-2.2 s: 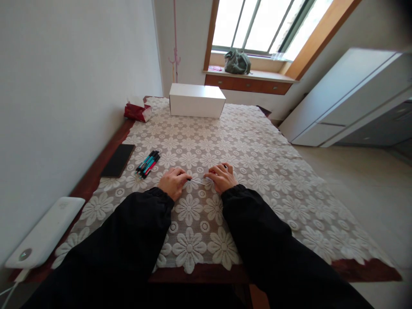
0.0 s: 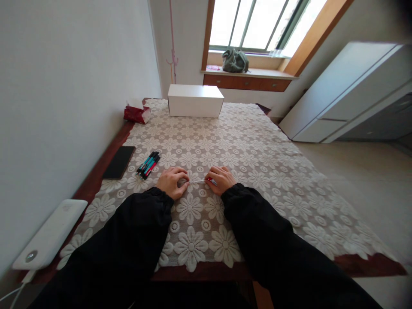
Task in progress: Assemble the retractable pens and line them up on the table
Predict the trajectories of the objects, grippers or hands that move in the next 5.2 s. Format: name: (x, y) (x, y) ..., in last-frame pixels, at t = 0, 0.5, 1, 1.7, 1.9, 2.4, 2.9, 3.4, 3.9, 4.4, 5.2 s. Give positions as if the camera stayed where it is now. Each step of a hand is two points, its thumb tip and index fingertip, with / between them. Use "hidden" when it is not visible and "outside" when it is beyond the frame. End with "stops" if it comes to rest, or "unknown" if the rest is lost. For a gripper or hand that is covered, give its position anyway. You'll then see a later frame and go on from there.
left hand: (188, 184)/(188, 183) (185, 184)/(186, 184) (191, 186)/(190, 186) (190, 185)/(190, 186) (188, 180)/(189, 180) (179, 178)/(185, 178) (182, 178)/(186, 181) (182, 178)/(186, 179) (182, 180)/(188, 179) (185, 187)/(187, 184) (192, 184)/(192, 182)

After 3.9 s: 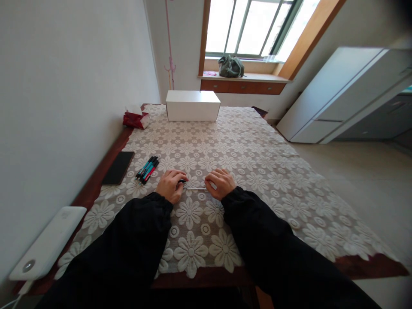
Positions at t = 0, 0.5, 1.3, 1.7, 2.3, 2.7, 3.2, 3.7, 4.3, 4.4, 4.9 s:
red pen barrel: hidden hidden hidden (219, 177) (212, 181) (207, 184) (200, 187) (204, 185) (209, 181) (210, 180) (207, 187)
left hand: (181, 184)/(187, 183) (184, 190)/(186, 188) (191, 187)/(191, 186) (195, 191)/(195, 189) (193, 187)/(192, 187) (191, 185)/(190, 184) (194, 188)/(193, 188) (195, 190)/(194, 189) (195, 189)/(192, 188) (193, 188)/(193, 186) (191, 190)/(192, 189)
right hand: (205, 182)/(206, 184) (202, 187)/(203, 188) (202, 181)/(204, 183) (198, 191)/(195, 192) (205, 180)/(202, 180) (204, 178)/(203, 180) (197, 190)/(197, 188) (197, 191)/(195, 190) (206, 184)/(203, 181) (209, 179)/(208, 174) (206, 181)/(204, 180)

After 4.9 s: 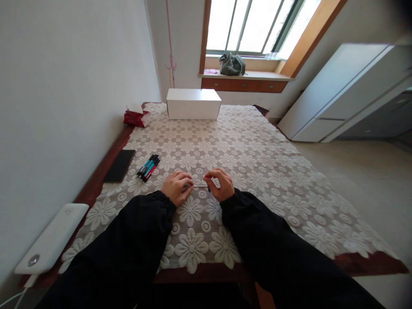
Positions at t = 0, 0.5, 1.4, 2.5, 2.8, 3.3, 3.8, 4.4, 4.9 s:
red pen barrel: (208, 185) (212, 176) hidden (208, 177) (209, 175) (206, 176) stops
thin white ink refill: (200, 185) (201, 186) (203, 172) (208, 167) (213, 167) (211, 171) (205, 173) (202, 174) (201, 172)
left hand: (191, 188)/(193, 187) (191, 188)/(192, 184) (182, 177)/(185, 178) (182, 176)/(185, 174) (185, 189)/(187, 183) (186, 187)/(186, 186) (187, 180)/(188, 180) stops
right hand: (206, 179)/(205, 177) (210, 175)/(206, 174) (215, 171)/(212, 171) (209, 174)/(207, 170) (212, 172)/(210, 167) (208, 176)/(208, 173) (207, 178)/(208, 174) (208, 178)/(207, 173) (209, 176)/(202, 172)

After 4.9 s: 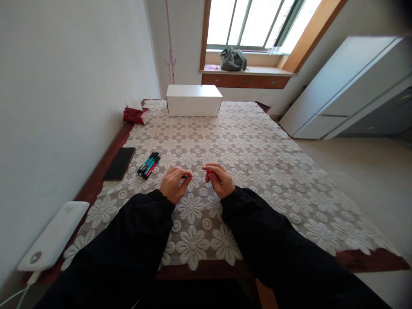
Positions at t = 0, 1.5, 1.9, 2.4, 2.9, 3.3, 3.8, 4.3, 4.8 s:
red pen barrel: (208, 176) (198, 178) (197, 180) (197, 181) (196, 182) (197, 183) (197, 181) stops
thin white ink refill: (202, 170) (195, 174) (194, 175) (194, 176) (194, 177) (195, 179) (193, 177) stops
left hand: (190, 178)/(190, 178) (185, 173)/(188, 174) (186, 175)/(189, 174) (189, 177)/(189, 173) (191, 179)/(191, 175) (192, 181)/(193, 177) (184, 181)/(186, 166) (184, 177)/(186, 175) (188, 177)/(190, 175)
right hand: (210, 174)/(203, 170) (207, 180)/(195, 180) (205, 181)/(194, 182) (204, 183)/(193, 184) (204, 183)/(192, 184) (202, 184)/(191, 186) (205, 182)/(194, 184) stops

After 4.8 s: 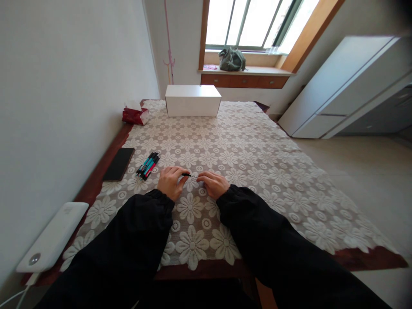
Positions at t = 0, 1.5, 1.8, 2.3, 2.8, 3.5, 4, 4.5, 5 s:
red pen barrel: (199, 180) (200, 191) stops
left hand: (187, 177)/(189, 175) (195, 180)/(193, 177) stops
right hand: (206, 183)/(196, 183) (195, 184)/(193, 188) stops

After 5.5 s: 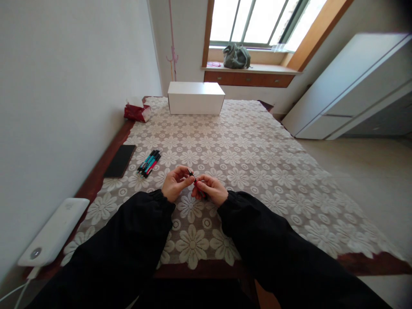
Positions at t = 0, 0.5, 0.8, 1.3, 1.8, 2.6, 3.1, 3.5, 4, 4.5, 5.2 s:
red pen barrel: (200, 190) (201, 190) (202, 193) (198, 182) (198, 178) (243, 159) (247, 160) stops
black pen grip with silver tip: (191, 174) (193, 174) (194, 179) (190, 172) (187, 169) (232, 158) stops
red and black retractable pen: hidden hidden hidden hidden hidden (157, 163) (156, 162) (160, 168) (166, 167) stops
blue and black retractable pen: hidden hidden hidden hidden hidden hidden hidden (153, 163) (152, 161) (152, 159) (196, 179)
left hand: (196, 179)/(191, 175) (196, 177)/(191, 173) (196, 179)/(192, 177) (189, 170)/(187, 168) (186, 169)/(185, 164) (158, 163)/(157, 160) (160, 164)/(155, 163) (158, 163)/(157, 160) (159, 164)/(153, 166) (158, 156)/(157, 157) (193, 176)/(191, 174)
right hand: (196, 183)/(196, 186) (197, 182)/(196, 185) (197, 184)/(194, 192) (197, 183)/(197, 184) (199, 180)/(195, 183) (242, 160)/(240, 156) (224, 165)/(219, 166) (214, 172)/(210, 174) (213, 174)/(209, 176) (213, 175)/(207, 176) (202, 185)/(200, 182)

